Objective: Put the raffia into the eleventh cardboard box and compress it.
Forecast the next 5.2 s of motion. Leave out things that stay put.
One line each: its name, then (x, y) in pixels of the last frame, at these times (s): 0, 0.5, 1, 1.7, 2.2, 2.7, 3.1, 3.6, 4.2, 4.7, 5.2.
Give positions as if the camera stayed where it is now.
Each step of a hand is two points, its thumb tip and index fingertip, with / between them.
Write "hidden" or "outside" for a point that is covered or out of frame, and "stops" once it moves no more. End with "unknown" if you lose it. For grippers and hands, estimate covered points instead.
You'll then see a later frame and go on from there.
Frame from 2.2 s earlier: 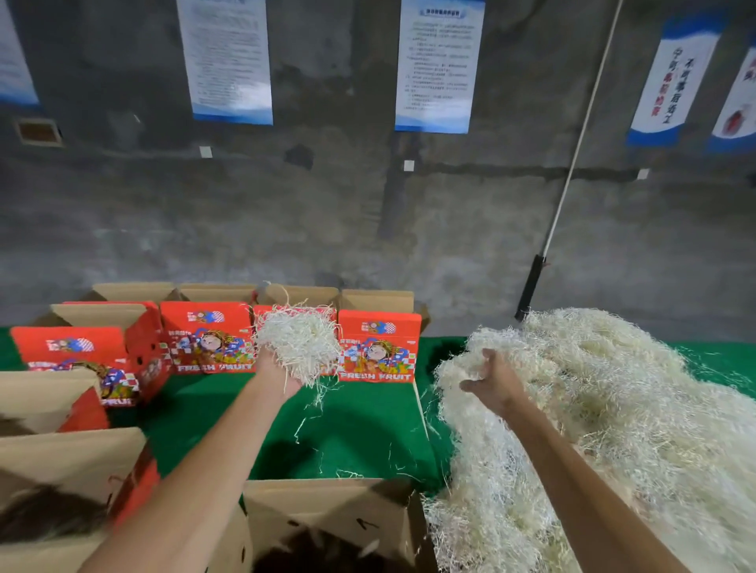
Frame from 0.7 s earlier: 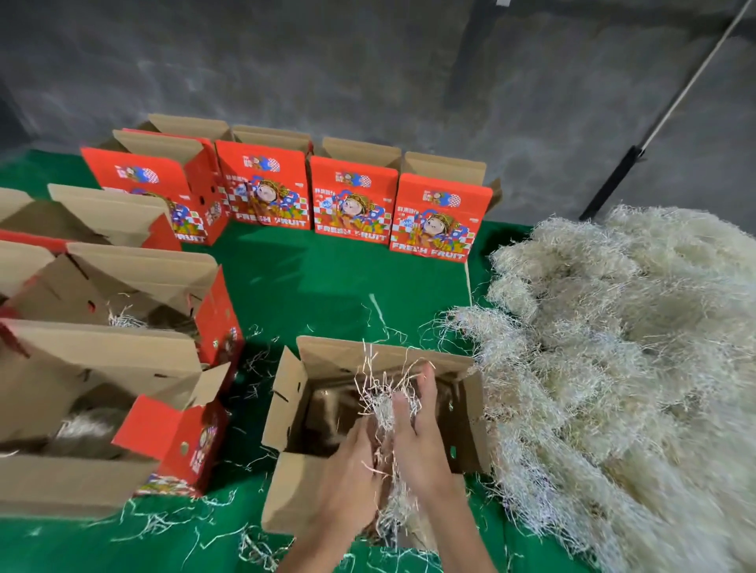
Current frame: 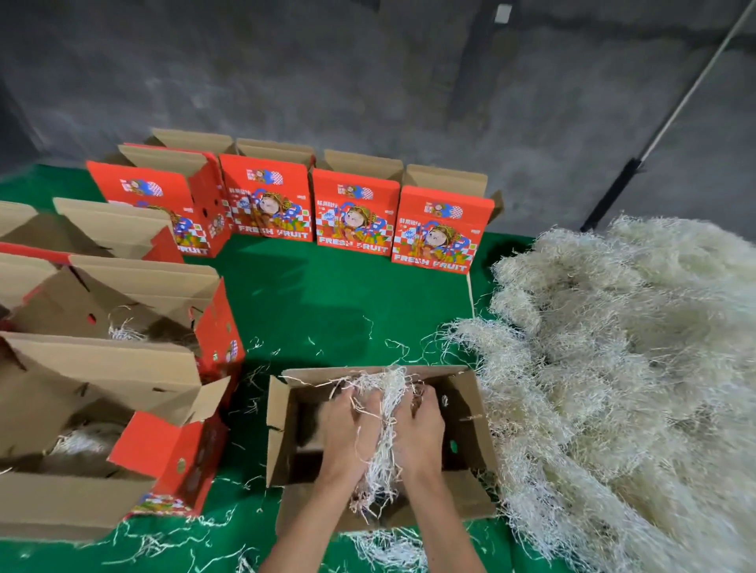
bunch of white raffia: (383, 435) (364, 360) (364, 326) (347, 402) (362, 377) (392, 377) (390, 381) (398, 374) (384, 380) (401, 375) (396, 396)
left hand: (376, 388)/(351, 383) (352, 306)/(356, 331) (308, 282)/(301, 293) (318, 355)/(314, 363) (329, 316)/(325, 333) (332, 331)/(347, 352) (390, 333)/(371, 327) (381, 349)/(369, 344) (370, 317)/(359, 334) (366, 308)/(365, 313) (371, 325)/(346, 341)
right hand: (406, 385)/(420, 379) (398, 307)/(398, 339) (436, 284)/(436, 321) (377, 433)/(413, 401) (385, 377)/(393, 391) (481, 340)/(453, 367) (417, 331)/(412, 343) (431, 336)/(449, 335) (433, 325)/(429, 353) (451, 322)/(437, 352) (435, 328)/(423, 363)

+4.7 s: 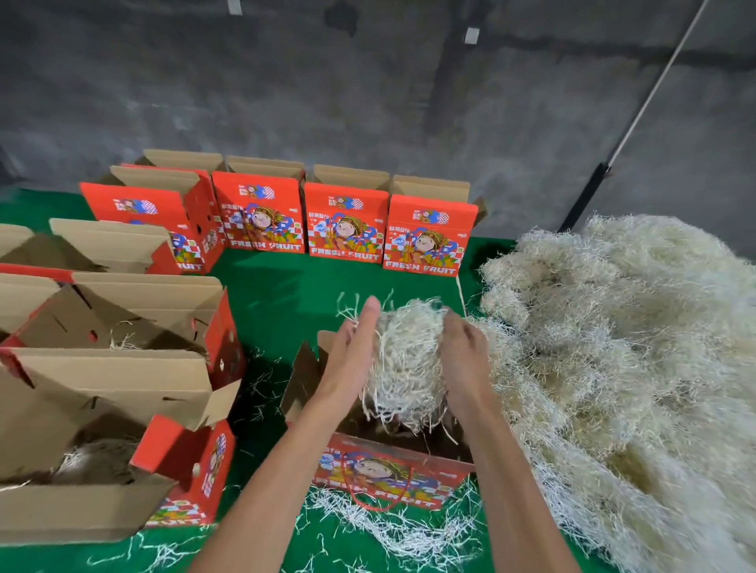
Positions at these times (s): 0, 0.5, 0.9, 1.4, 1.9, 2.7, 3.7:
bunch of white raffia: (408, 362) (403, 384) (385, 378) (383, 350) (377, 343) (394, 350) (395, 338)
left hand: (374, 299)/(369, 309) (376, 319)/(351, 338) (340, 318)/(326, 332) (263, 284)/(259, 302) (325, 275)/(372, 307) (397, 291)/(356, 308) (313, 283)/(309, 303)
right hand: (451, 310)/(440, 338) (436, 317)/(426, 351) (426, 335)/(446, 366) (476, 290)/(469, 323) (411, 280)/(385, 296) (420, 276)/(416, 322) (483, 263)/(452, 277)

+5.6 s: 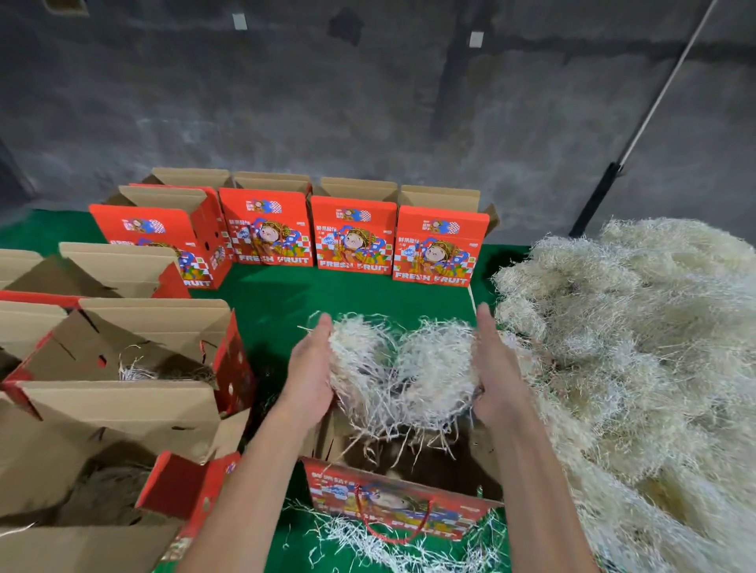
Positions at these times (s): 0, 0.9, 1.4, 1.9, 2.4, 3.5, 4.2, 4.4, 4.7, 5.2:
bunch of white raffia: (402, 376) (402, 391) (407, 370) (401, 396) (412, 407) (401, 403) (406, 400) (404, 392) (407, 401) (391, 444)
left hand: (330, 311)/(342, 327) (335, 313)/(312, 328) (326, 322)/(342, 326) (396, 362)/(349, 355) (421, 361)/(378, 339) (388, 337)/(382, 349) (394, 333)/(371, 377) (378, 328)/(356, 379) (357, 330)/(352, 371) (373, 405)/(357, 400)
right hand: (480, 302)/(452, 331) (471, 327)/(479, 368) (497, 336)/(499, 319) (412, 352)/(411, 345) (428, 333)/(423, 358) (426, 338)/(427, 372) (439, 341)/(442, 385) (445, 340)/(453, 385) (472, 337)/(475, 382) (432, 407)/(436, 420)

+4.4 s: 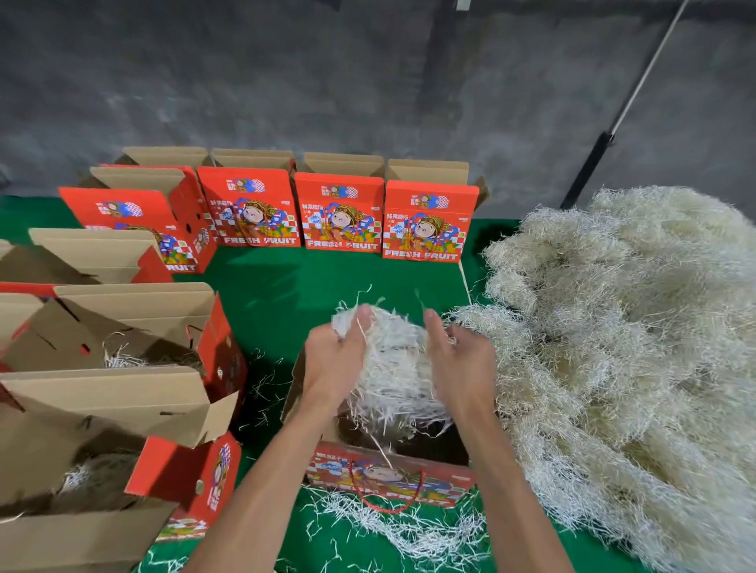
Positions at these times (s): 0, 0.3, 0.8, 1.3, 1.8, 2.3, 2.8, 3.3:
bunch of white raffia: (393, 369) (396, 378) (383, 421) (382, 446) (377, 450) (368, 467) (372, 465) (366, 470)
left hand: (365, 305)/(344, 357) (343, 308)/(341, 349) (363, 383)/(348, 378) (368, 468)/(352, 468) (343, 456)/(351, 447) (336, 460)/(337, 455) (325, 470)/(338, 426) (331, 447)/(337, 436)
right hand: (433, 315)/(443, 360) (460, 311)/(465, 356) (423, 383)/(427, 395) (425, 429)/(428, 398) (408, 449)/(400, 434) (382, 448)/(385, 437) (419, 465)/(411, 432) (361, 470)/(354, 452)

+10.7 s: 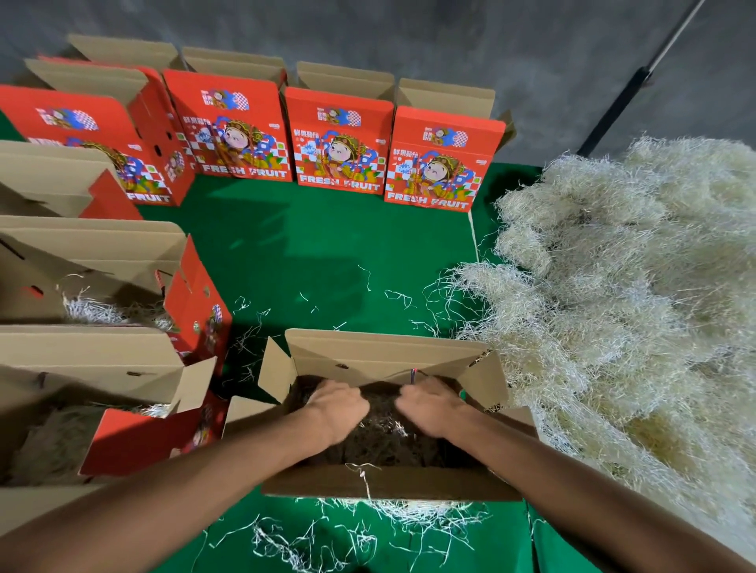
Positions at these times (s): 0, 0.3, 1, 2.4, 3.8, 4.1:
bunch of white raffia: (378, 437) (378, 428) (371, 438) (391, 382) (391, 382) hidden
red cardboard fruit box: (384, 416) (384, 416) (384, 416) (396, 387) (341, 292) (308, 251)
left hand: (335, 415)/(344, 412) (312, 436)/(321, 429) (314, 453)/(325, 438) (294, 338)/(293, 288) (293, 266)/(289, 212) (264, 227)/(258, 187)
right hand: (409, 402)/(411, 402) (426, 432)/(429, 427) (428, 458)/(416, 447) (490, 349)/(494, 284) (413, 288)/(415, 287) (380, 241)/(383, 244)

